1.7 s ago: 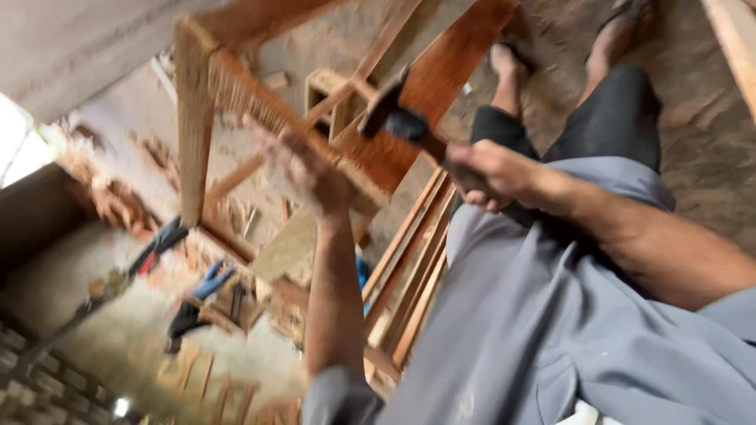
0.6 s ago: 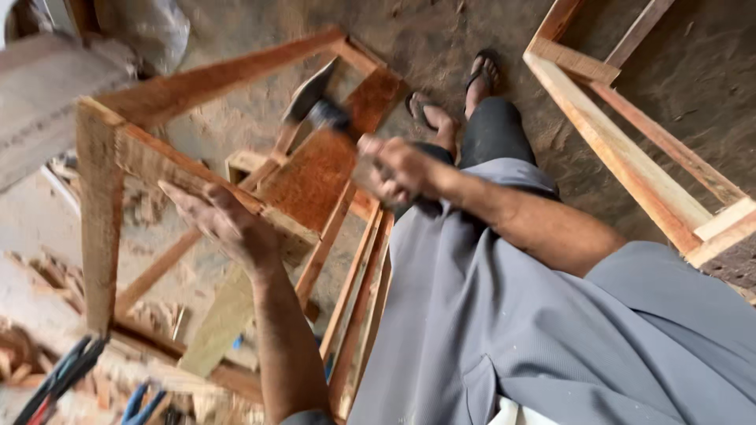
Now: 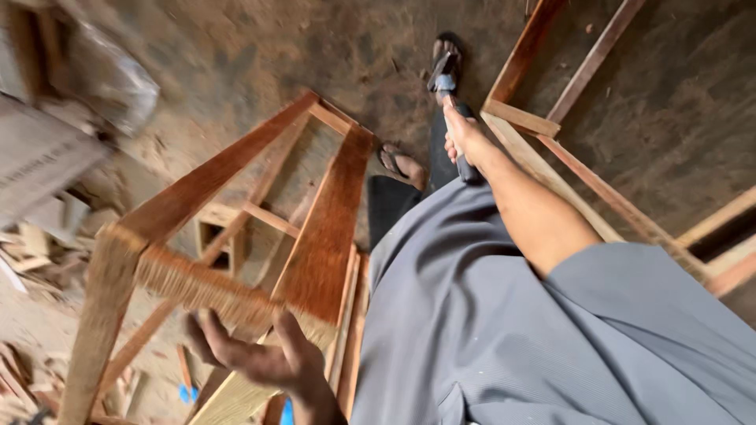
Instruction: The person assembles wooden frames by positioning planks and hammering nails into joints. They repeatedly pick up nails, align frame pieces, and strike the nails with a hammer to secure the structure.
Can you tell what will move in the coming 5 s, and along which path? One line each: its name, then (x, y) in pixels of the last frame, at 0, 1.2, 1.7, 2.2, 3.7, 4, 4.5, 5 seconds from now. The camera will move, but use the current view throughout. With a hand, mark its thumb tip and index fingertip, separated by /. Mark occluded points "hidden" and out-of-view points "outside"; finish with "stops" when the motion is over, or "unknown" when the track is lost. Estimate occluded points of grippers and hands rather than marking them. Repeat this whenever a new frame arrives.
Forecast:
hammer with taped neck: (450, 109) (544, 97) (467, 93) (439, 131) (377, 301) (392, 287) (375, 310) (446, 262)
wooden furniture frame with wide reddish plank: (230, 277) (225, 297) (225, 297) (225, 297) (291, 341) (291, 343) (274, 338) (273, 329)
single nail: hidden hidden hidden hidden (391, 338) (387, 342) (404, 362) (404, 362)
right hand: (448, 101)/(449, 138) (538, 109)/(509, 120) (474, 77)/(464, 102) (453, 91)/(434, 116) (409, 307)/(399, 333) (403, 323)/(406, 346) (399, 301)/(399, 332) (448, 271)/(426, 300)

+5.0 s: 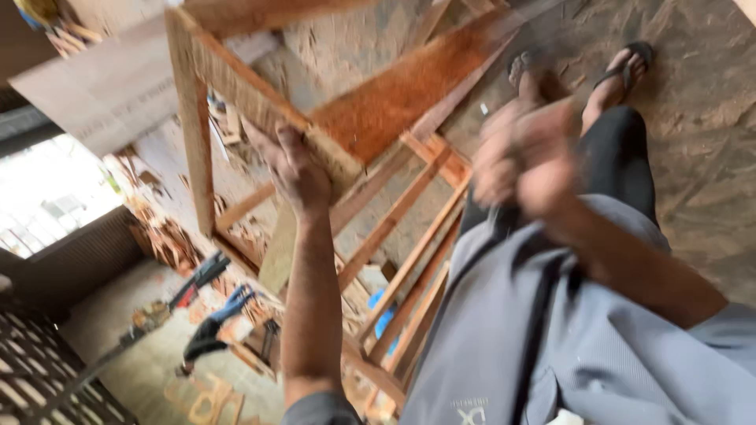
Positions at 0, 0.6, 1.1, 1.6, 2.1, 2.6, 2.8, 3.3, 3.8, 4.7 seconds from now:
hammer with taped neck: (526, 112) (421, 168) (536, 84) (430, 152) (456, 141) (491, 57) outside outside outside outside
wooden furniture frame with wide reddish plank: (325, 165) (324, 168) (310, 166) (296, 156) (276, 160) (265, 154) (252, 139) (246, 152) (218, 127) (216, 193)
left hand: (279, 130)/(244, 113) (280, 127)/(240, 121) (281, 121)/(238, 119) (285, 128)/(247, 124) (291, 141)/(256, 138) (295, 137)/(248, 135) (312, 143)/(263, 139) (292, 125)/(283, 146) (254, 52)/(251, 134) (156, 100)/(195, 145)
right hand: (523, 122)/(487, 165) (440, 166)/(446, 201) (497, 108)/(471, 159) (454, 147)/(468, 184) (473, 147)/(490, 189) (516, 41)/(505, 106) outside outside outside outside

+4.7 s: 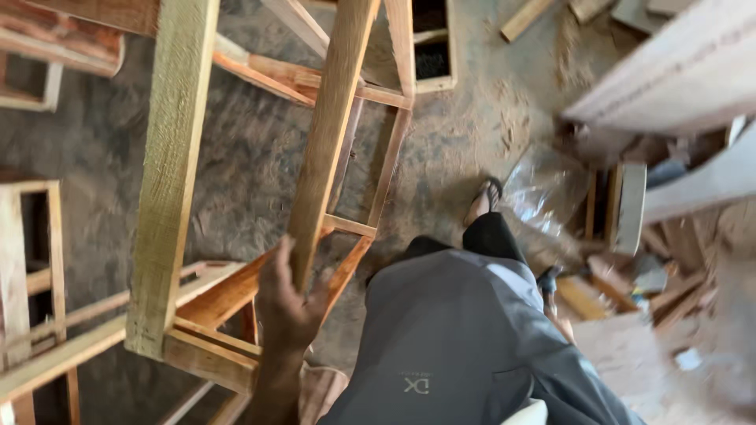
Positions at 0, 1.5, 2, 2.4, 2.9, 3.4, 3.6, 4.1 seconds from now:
hammer with taped neck: (549, 297) outside outside outside outside outside stops
wooden furniture frame with wide reddish plank: (272, 165) (553, 249) stops
left hand: (327, 272)/(285, 239) outside outside unknown
right hand: (537, 288)/(537, 303) outside outside outside outside outside stops

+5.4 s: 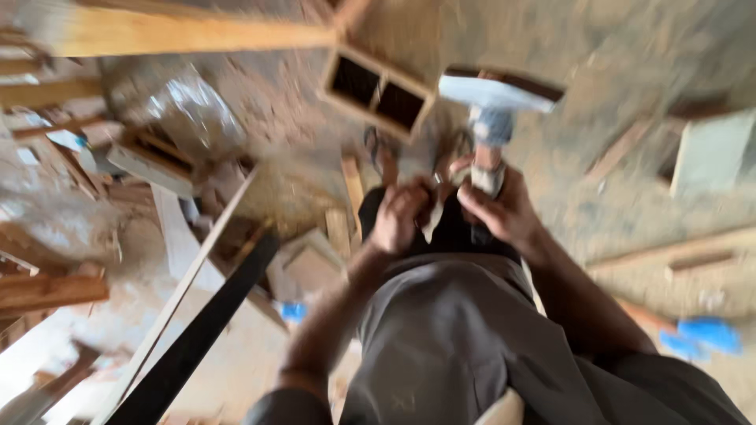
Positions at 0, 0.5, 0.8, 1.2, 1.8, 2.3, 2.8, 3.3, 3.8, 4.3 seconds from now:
hammer with taped neck: (488, 153) (478, 221) (456, 222) (481, 121) outside outside (303, 99) (286, 61) (266, 59) outside
wooden furniture frame with wide reddish plank: (236, 26) (236, 26) (236, 26) (236, 26) (236, 26) (236, 26) outside outside outside outside
handful of nails: (432, 182) (418, 184) (408, 186) (389, 190) (347, 84) (86, 42) hidden hidden hidden hidden
left hand: (422, 191)/(437, 197) (468, 248)/(476, 250) (456, 248)/(480, 237) (387, 199)/(411, 204) (342, 92)/(357, 87) (38, 31)/(76, 27) outside outside outside outside
right hand: (468, 197)/(464, 181) (475, 259)/(474, 254) (469, 254)/(455, 233) (468, 185)/(459, 168) (467, 5)/(466, 2) outside (318, 119)/(316, 93) (292, 93)/(309, 106) (276, 97)/(301, 111) (211, 13)/(252, 51)

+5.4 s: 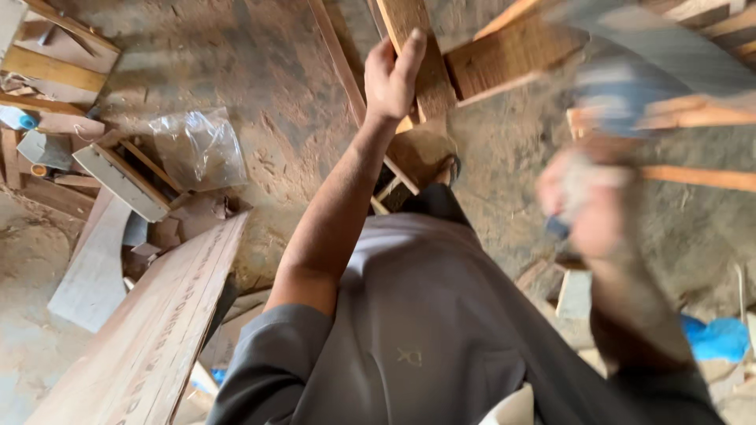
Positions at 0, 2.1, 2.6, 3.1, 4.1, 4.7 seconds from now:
hammer with taped neck: (602, 142) (495, 134) (489, 135) (514, 144) (531, 141) (509, 154)
wooden furniture frame with wide reddish plank: (502, 59) (541, 9) (539, 9) (538, 9) (539, 26) (539, 26)
handful of nails: hidden hidden hidden hidden (381, 177) (397, 183)
left hand: (416, 37)/(417, 55) outside unknown
right hand: (594, 175)/(557, 179) (499, 144)/(499, 155) (508, 142)/(513, 166) (521, 154)/(518, 187) (547, 146)/(534, 179) (525, 161)/(511, 191)

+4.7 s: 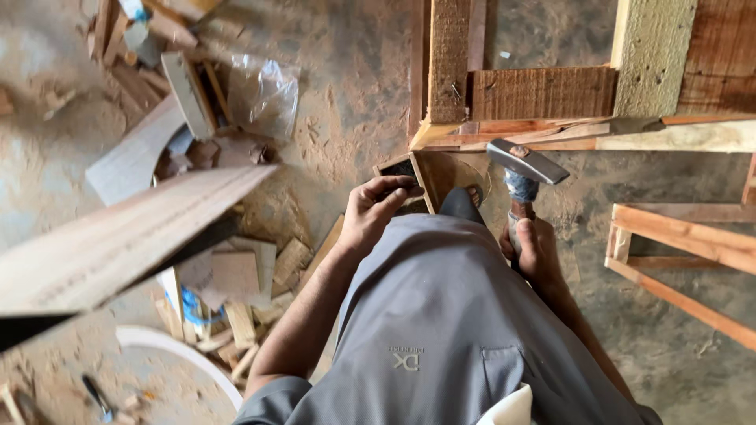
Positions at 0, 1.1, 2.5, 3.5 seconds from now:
hammer with taped neck: (521, 207) (514, 228) (509, 170) (484, 202)
wooden furniture frame with wide reddish plank: (579, 83) (579, 83) (579, 83) (553, 121)
left hand: (403, 189)/(411, 179) (458, 104)/(441, 107) (467, 118)/(454, 111) (454, 74)/(470, 77)
right hand: (531, 218)/(511, 244) (523, 242)/(504, 259) (536, 210)/(529, 237) (492, 222)/(470, 240)

